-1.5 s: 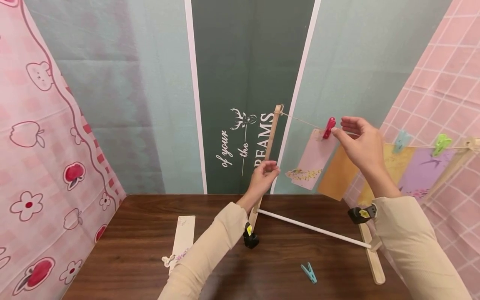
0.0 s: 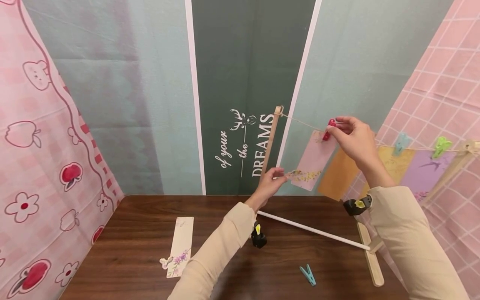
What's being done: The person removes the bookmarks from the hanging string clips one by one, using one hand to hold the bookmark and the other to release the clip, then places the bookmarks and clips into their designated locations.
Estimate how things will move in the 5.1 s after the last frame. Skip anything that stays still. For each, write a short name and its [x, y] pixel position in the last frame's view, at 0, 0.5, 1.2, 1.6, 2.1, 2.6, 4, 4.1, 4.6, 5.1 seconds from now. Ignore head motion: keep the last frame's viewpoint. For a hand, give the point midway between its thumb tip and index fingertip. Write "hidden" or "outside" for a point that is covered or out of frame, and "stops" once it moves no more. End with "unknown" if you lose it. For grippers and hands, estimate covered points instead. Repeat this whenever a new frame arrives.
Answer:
pink bookmark with yellow flowers: [314, 161] [314, 162] [312, 163] [311, 164] [312, 164] [312, 163] [307, 164] [306, 163] [302, 162] [295, 160]
red clothespin: [329, 130] [329, 131] [329, 131] [329, 130] [329, 129] [330, 128] [338, 120] [337, 121] [339, 128] [338, 131]
left hand: [292, 175] [293, 176] [295, 179] [294, 179] [295, 180] [293, 178] [288, 179] [287, 179] [285, 179] [279, 178]
right hand: [339, 122] [338, 123] [340, 124] [339, 123] [340, 123] [342, 121] [349, 114] [349, 114] [349, 119] [349, 123]

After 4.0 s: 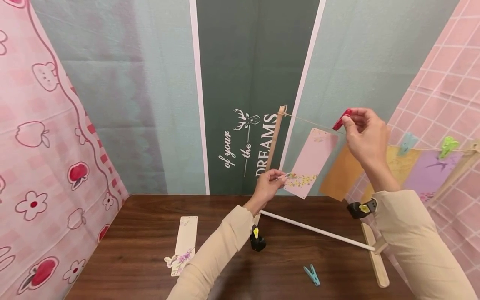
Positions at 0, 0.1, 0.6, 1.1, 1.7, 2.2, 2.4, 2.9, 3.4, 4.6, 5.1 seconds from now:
pink bookmark with yellow flowers: [311, 163] [309, 163] [305, 162] [299, 159] [293, 161] [290, 162] [291, 164] [287, 167] [284, 168] [256, 175] [239, 182]
red clothespin: [342, 120] [342, 121] [344, 128] [343, 131] [345, 135] [343, 140] [343, 142] [345, 147] [346, 156] [348, 178] [344, 189]
left hand: [292, 179] [291, 179] [288, 179] [283, 178] [277, 179] [274, 182] [273, 183] [270, 186] [266, 189] [241, 199] [224, 205]
right hand: [354, 114] [353, 114] [353, 119] [353, 122] [355, 128] [353, 135] [353, 137] [355, 144] [356, 153] [359, 176] [353, 188]

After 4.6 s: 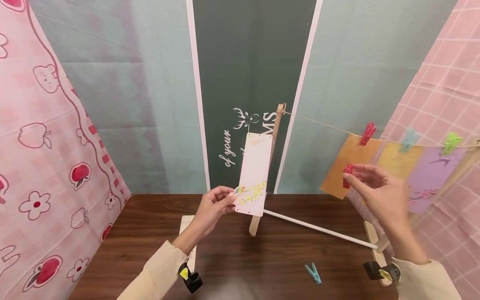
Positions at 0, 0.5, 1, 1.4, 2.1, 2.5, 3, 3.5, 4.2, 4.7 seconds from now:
pink bookmark with yellow flowers: [254, 174] [238, 181] [222, 189] [211, 197] [199, 209] [196, 215] [191, 223] [189, 231] [188, 237] [188, 240]
red clothespin: [347, 176] [343, 187] [343, 199] [345, 206] [347, 219] [345, 229] [344, 238] [343, 247] [340, 258] [337, 263]
left hand: [240, 197] [223, 204] [209, 213] [198, 220] [186, 233] [183, 240] [178, 247] [175, 253] [175, 259] [174, 263]
right hand: [358, 174] [353, 186] [353, 198] [355, 206] [355, 221] [354, 233] [352, 240] [348, 251] [347, 261] [344, 265]

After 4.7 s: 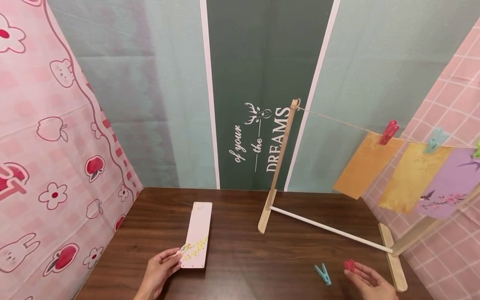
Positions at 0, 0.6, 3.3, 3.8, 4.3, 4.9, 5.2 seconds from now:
pink bookmark with yellow flowers: [197, 235] [196, 237] [197, 241] [197, 240] [198, 242] [197, 248] [197, 248]
red clothespin: [349, 267] [348, 274] hidden [340, 286] [340, 287] stops

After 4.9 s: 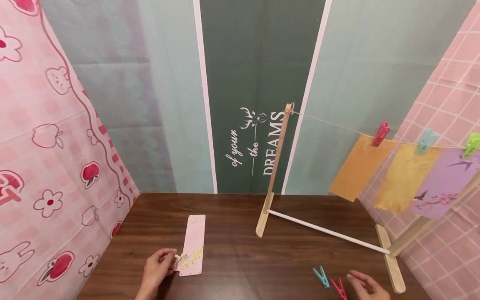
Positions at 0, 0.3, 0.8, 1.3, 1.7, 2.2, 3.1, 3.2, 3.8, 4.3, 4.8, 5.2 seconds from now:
left hand: [176, 256] [179, 254] [184, 249] [189, 246] [195, 240] [204, 233] [221, 228] [223, 228] [235, 223] [244, 216] [254, 211] [264, 207]
right hand: [357, 278] [359, 274] [362, 270] [364, 263] [364, 257] [366, 247] [372, 238] [374, 236] [378, 226] [386, 218] [391, 210] [393, 202]

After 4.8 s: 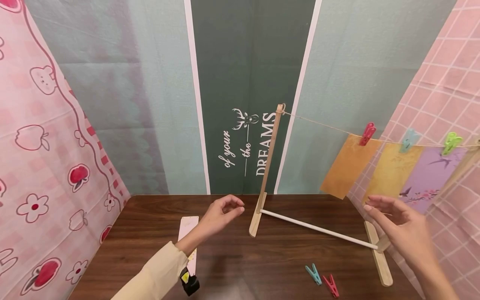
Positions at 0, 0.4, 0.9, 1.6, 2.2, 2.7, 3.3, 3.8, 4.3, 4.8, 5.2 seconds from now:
left hand: [248, 211] [257, 206] [269, 202] [283, 196] [292, 193] [296, 190] [308, 186] [313, 186] [315, 188] [320, 190] [323, 189]
right hand: [378, 206] [380, 199] [390, 188] [399, 172] [397, 160] [399, 151] [399, 143] [391, 137] [390, 132] [387, 132] [383, 130]

